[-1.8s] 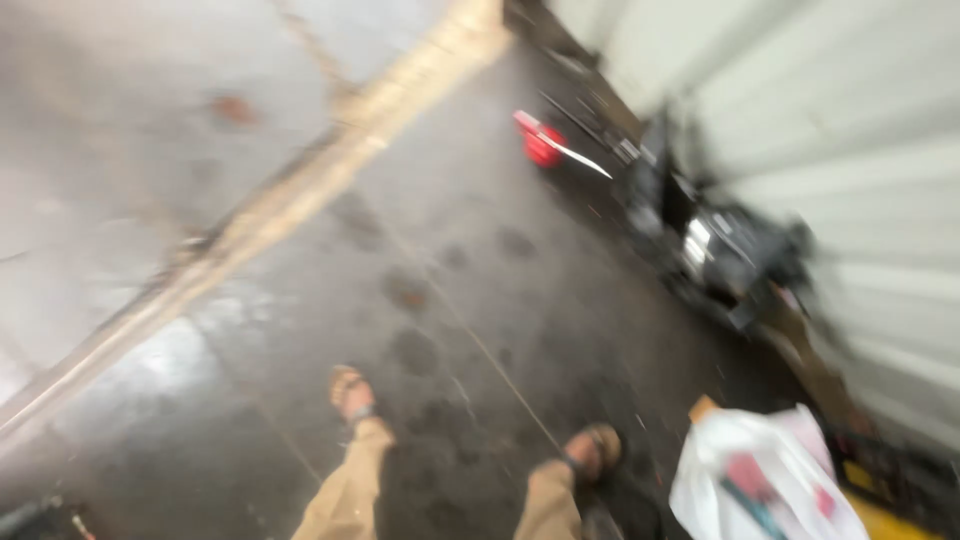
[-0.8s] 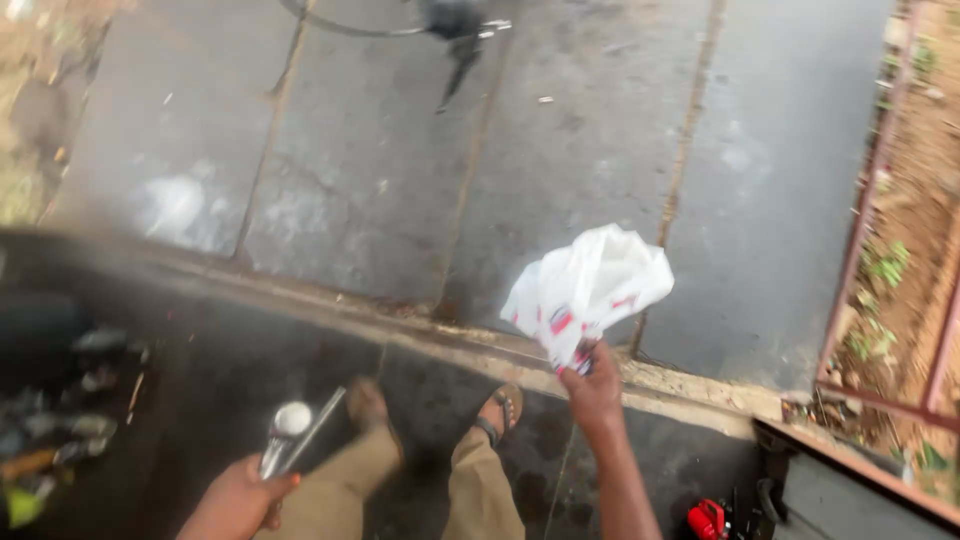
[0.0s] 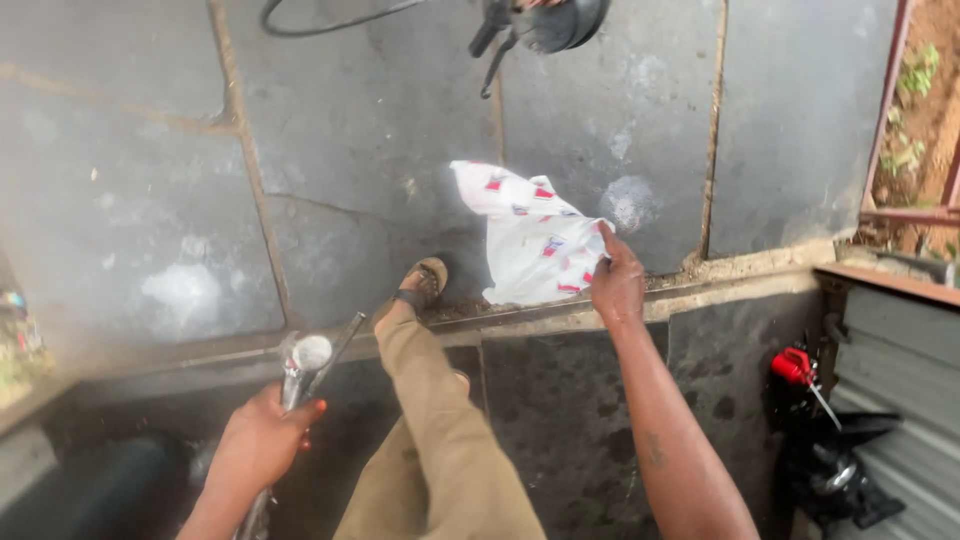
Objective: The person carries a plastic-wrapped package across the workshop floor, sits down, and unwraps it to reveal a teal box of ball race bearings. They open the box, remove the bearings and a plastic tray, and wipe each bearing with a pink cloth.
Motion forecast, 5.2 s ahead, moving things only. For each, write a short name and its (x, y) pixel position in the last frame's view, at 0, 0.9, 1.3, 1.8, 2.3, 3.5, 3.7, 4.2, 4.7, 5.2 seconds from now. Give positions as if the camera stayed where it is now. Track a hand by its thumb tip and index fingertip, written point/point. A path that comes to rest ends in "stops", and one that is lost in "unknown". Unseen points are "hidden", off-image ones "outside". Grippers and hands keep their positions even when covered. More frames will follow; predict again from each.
white printed plastic bag: (533, 240) (517, 190) (517, 210) (491, 240) (497, 249) (479, 230) (480, 230) (471, 238) (468, 223) (457, 216)
steel hammer and rod: (297, 382) (275, 244) (316, 195) (302, 168) (283, 148) stops
teal ball race box: hidden (519, 197) (501, 225) hidden hidden hidden hidden hidden (472, 227) (472, 227)
left hand: (318, 403)/(298, 407) (277, 262)/(263, 252) (310, 201)/(303, 190) (310, 174)/(309, 169) (373, 159)/(343, 112) (434, 203)/(469, 180) (437, 203)/(477, 189) (464, 225)/(453, 213) (460, 172)/(450, 175) (446, 168)/(448, 168)
right hand: (608, 261)/(603, 224) (489, 276)/(505, 267) (517, 252)/(525, 248) (480, 332)/(479, 317) (476, 333)/(492, 316) (443, 172)/(445, 167) (478, 194)/(478, 192) (507, 228)/(501, 213) (495, 211)/(499, 200) (486, 236)/(483, 222)

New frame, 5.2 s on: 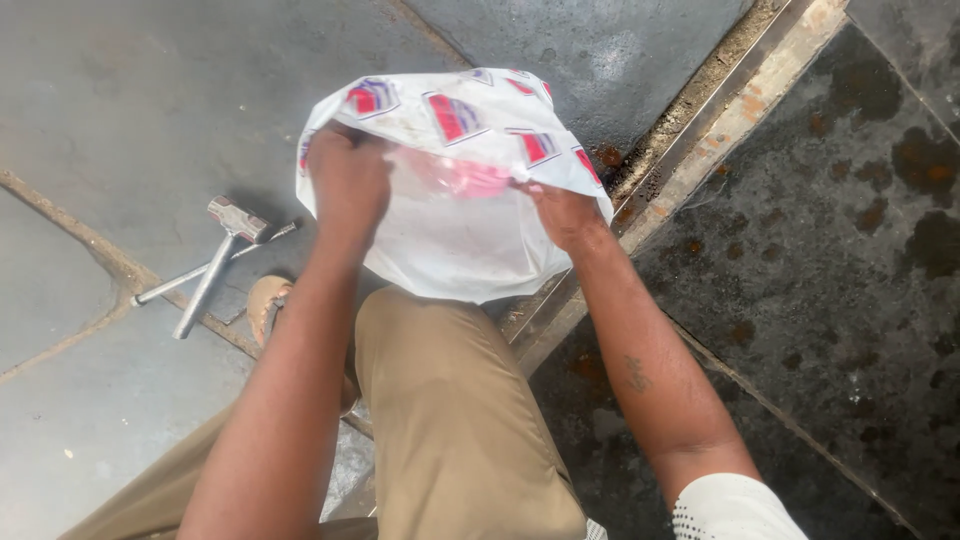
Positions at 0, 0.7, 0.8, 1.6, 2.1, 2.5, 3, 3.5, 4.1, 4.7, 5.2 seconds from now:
white printed plastic bag: (458, 180) (492, 182) (485, 205) (492, 213) (500, 192) (473, 198) (403, 212) (466, 223) (480, 184) (486, 191) (462, 184)
pink cloth: (468, 177) hidden hidden (559, 315) (555, 290) (512, 314) (401, 374) (384, 231) (370, 111) (383, 109) (480, 222)
teal ball race box: (472, 184) (472, 184) (472, 184) (472, 184) (472, 184) (472, 184) (472, 184) (472, 184) hidden hidden (577, 356)
left hand: (380, 130)/(388, 127) (380, 183)/(398, 176) (343, 195)/(364, 167) (138, 287)/(139, 305) (206, 445)/(200, 461) (211, 463)/(171, 462) (243, 447)/(103, 296) (399, 184)/(395, 182) (392, 164)/(393, 144) (405, 159)/(406, 140) (471, 238)/(489, 242)
right hand: (515, 175)/(501, 159) (446, 191)/(434, 171) (441, 190)/(435, 168) (539, 285)/(535, 263) (547, 245)/(531, 239) unknown

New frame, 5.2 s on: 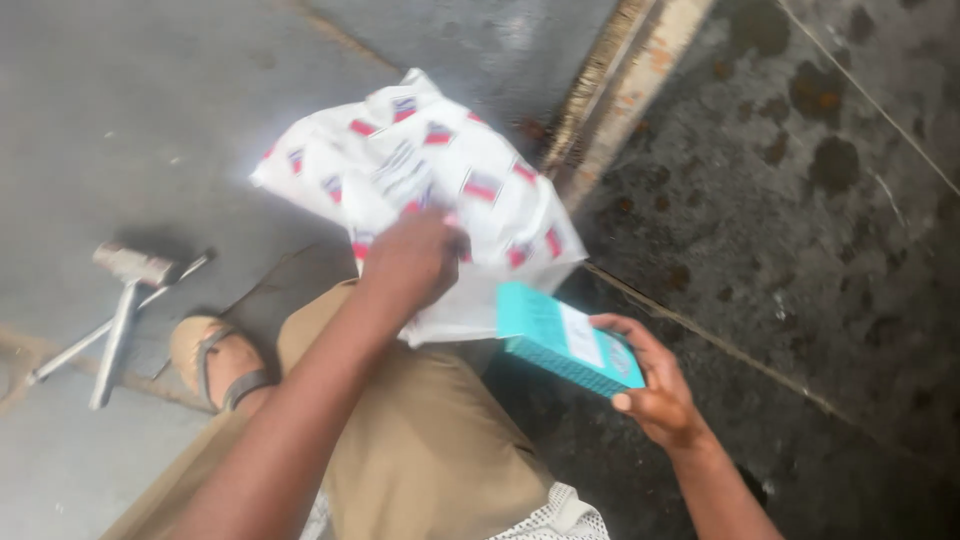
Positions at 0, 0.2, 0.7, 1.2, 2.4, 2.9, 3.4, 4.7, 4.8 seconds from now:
white printed plastic bag: (427, 187) (465, 216) (683, 400) (652, 373) stops
pink cloth: (451, 222) (531, 297) (697, 452) hidden hidden hidden hidden hidden hidden
teal ball race box: (570, 339) (719, 335) outside (641, 239) (414, 282) (400, 299) (393, 390) (388, 438) (386, 437)
left hand: (446, 239)/(464, 240) (537, 263)/(548, 255) (679, 470)/(701, 435) (533, 303)/(528, 300) (409, 219)/(445, 248) (417, 228)/(429, 267) (391, 343)/(429, 358) (408, 403)/(432, 425) (414, 403)/(431, 426)
right hand: (613, 393)/(590, 317) (734, 409)/(713, 340) (929, 524)/(936, 466) (602, 267)/(644, 259) (523, 225)/(500, 208) (484, 265)/(460, 222) (483, 395)/(458, 310) (471, 471)/(435, 384) (471, 471)/(432, 381)

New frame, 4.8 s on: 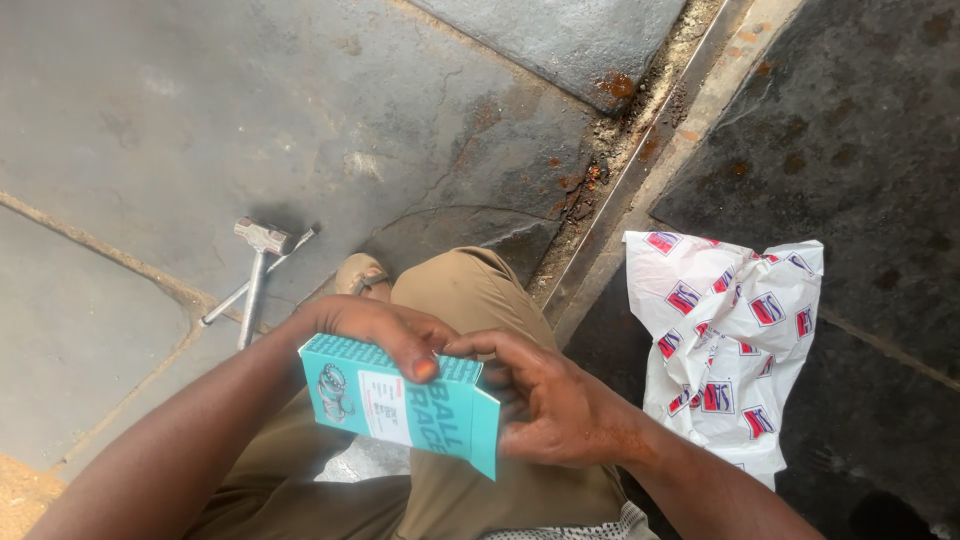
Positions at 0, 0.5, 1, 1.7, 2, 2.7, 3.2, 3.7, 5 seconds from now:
pink cloth: hidden hidden (456, 272) (480, 238) (389, 317) (438, 278) (403, 248) (410, 241) (461, 273)
teal ball race box: (399, 402) (417, 406) (437, 379) (429, 353) (467, 296) (425, 193) (426, 191) (423, 186) (513, 200)
left hand: (421, 373)/(462, 391) (449, 365)/(485, 388) (470, 226)/(495, 252) (483, 198)/(494, 164) (297, 239)/(453, 135) (341, 130)/(427, 89) (349, 138)/(413, 100) (342, 134)/(397, 96) (472, 240)/(417, 84)
right hand: (479, 443)/(452, 349) (505, 444)/(473, 349) (545, 399)/(516, 338) (529, 389)/(518, 356) (577, 352)/(560, 326) (475, 288)/(480, 239) (471, 258)/(488, 233) (478, 256)/(494, 237) (595, 254)/(600, 223)

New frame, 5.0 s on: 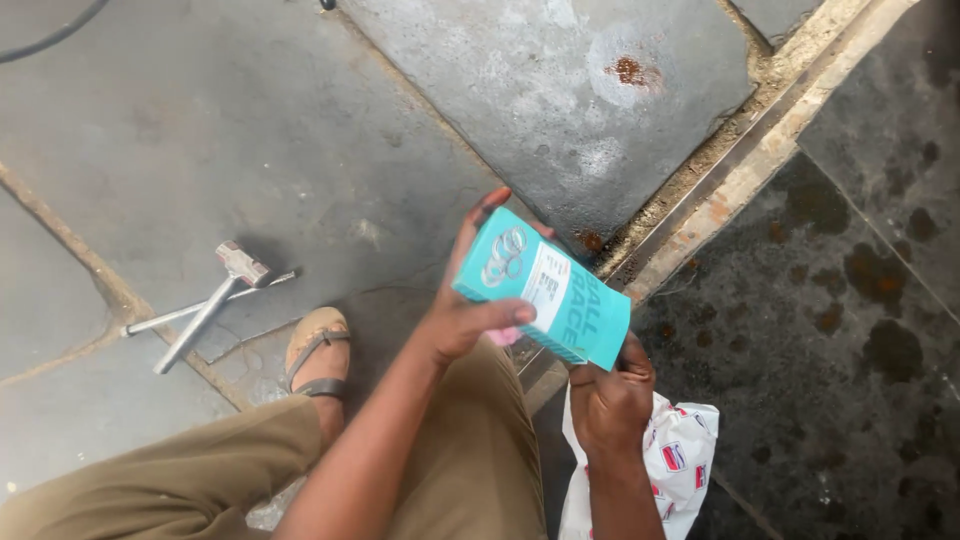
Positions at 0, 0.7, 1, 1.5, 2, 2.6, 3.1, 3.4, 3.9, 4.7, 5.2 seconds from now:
pink cloth: (502, 333) (476, 369) hidden hidden hidden (529, 398) (483, 367) (463, 353) (465, 331) (475, 362) (445, 353)
teal ball race box: (543, 288) (463, 426) (461, 437) (454, 450) (464, 439) (548, 318) (485, 295) (482, 277) (489, 262) (467, 272) (453, 280)
left hand: (528, 308)/(502, 185) (535, 377)/(533, 406) (553, 403)/(536, 432) (546, 438)/(524, 465) (525, 415)/(521, 444) (518, 400)/(562, 264) (445, 242)/(474, 223) (441, 298)/(450, 219) (446, 269)/(469, 186) (464, 316)/(454, 191) (432, 308)/(426, 223)
right hand: (588, 348)/(595, 324) (579, 418)/(567, 385) (568, 431)/(546, 390) (562, 443)/(538, 413) (579, 452)/(575, 375) (606, 384)/(623, 338) (571, 330)/(547, 293) (575, 306)/(580, 280) (579, 310)/(574, 296) (542, 330)/(520, 299) (533, 335)/(498, 314)

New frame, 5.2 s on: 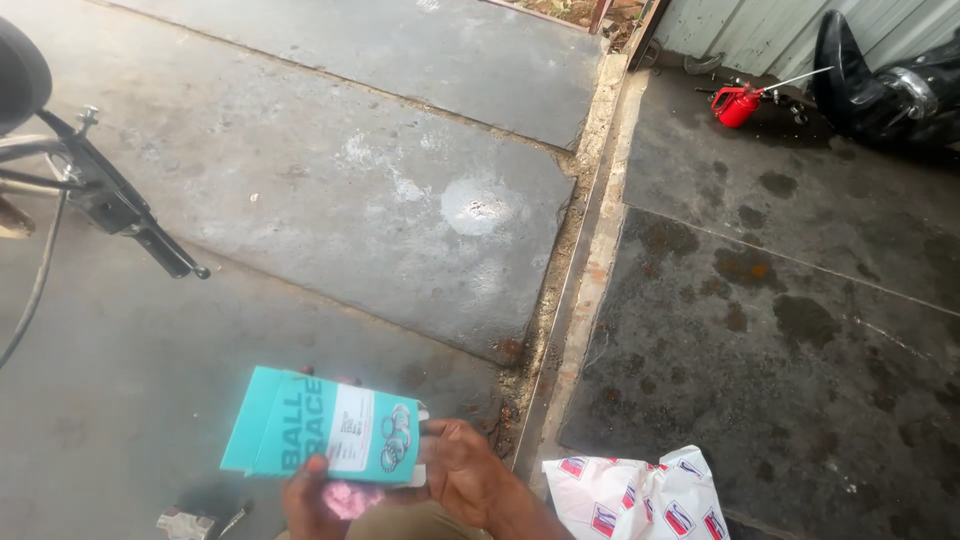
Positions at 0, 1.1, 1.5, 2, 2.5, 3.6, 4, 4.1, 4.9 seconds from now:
pink cloth: (351, 498) (365, 427) (467, 407) (588, 397) (589, 369) stops
teal ball race box: (326, 428) (369, 367) (497, 362) (613, 375) (614, 346) stops
clear plastic tray of bearings: hidden (563, 420) (636, 413) (646, 377) (622, 351) (624, 353) stops
left hand: (315, 459)/(310, 389) (342, 383)/(362, 351) (481, 366)/(477, 364) (601, 370)/(591, 364) (595, 348)/(585, 328) (606, 359)/(590, 327) (602, 356)/(592, 322) (603, 358)/(591, 324) (597, 358)/(589, 333)
right hand: (408, 447)/(383, 441) (598, 433)/(586, 425) (660, 429)/(652, 423) (660, 391)/(659, 386) (640, 369)/(639, 351) (621, 376)/(631, 366) (620, 376)/(627, 380) (621, 373)/(636, 370) (624, 365)/(629, 364)

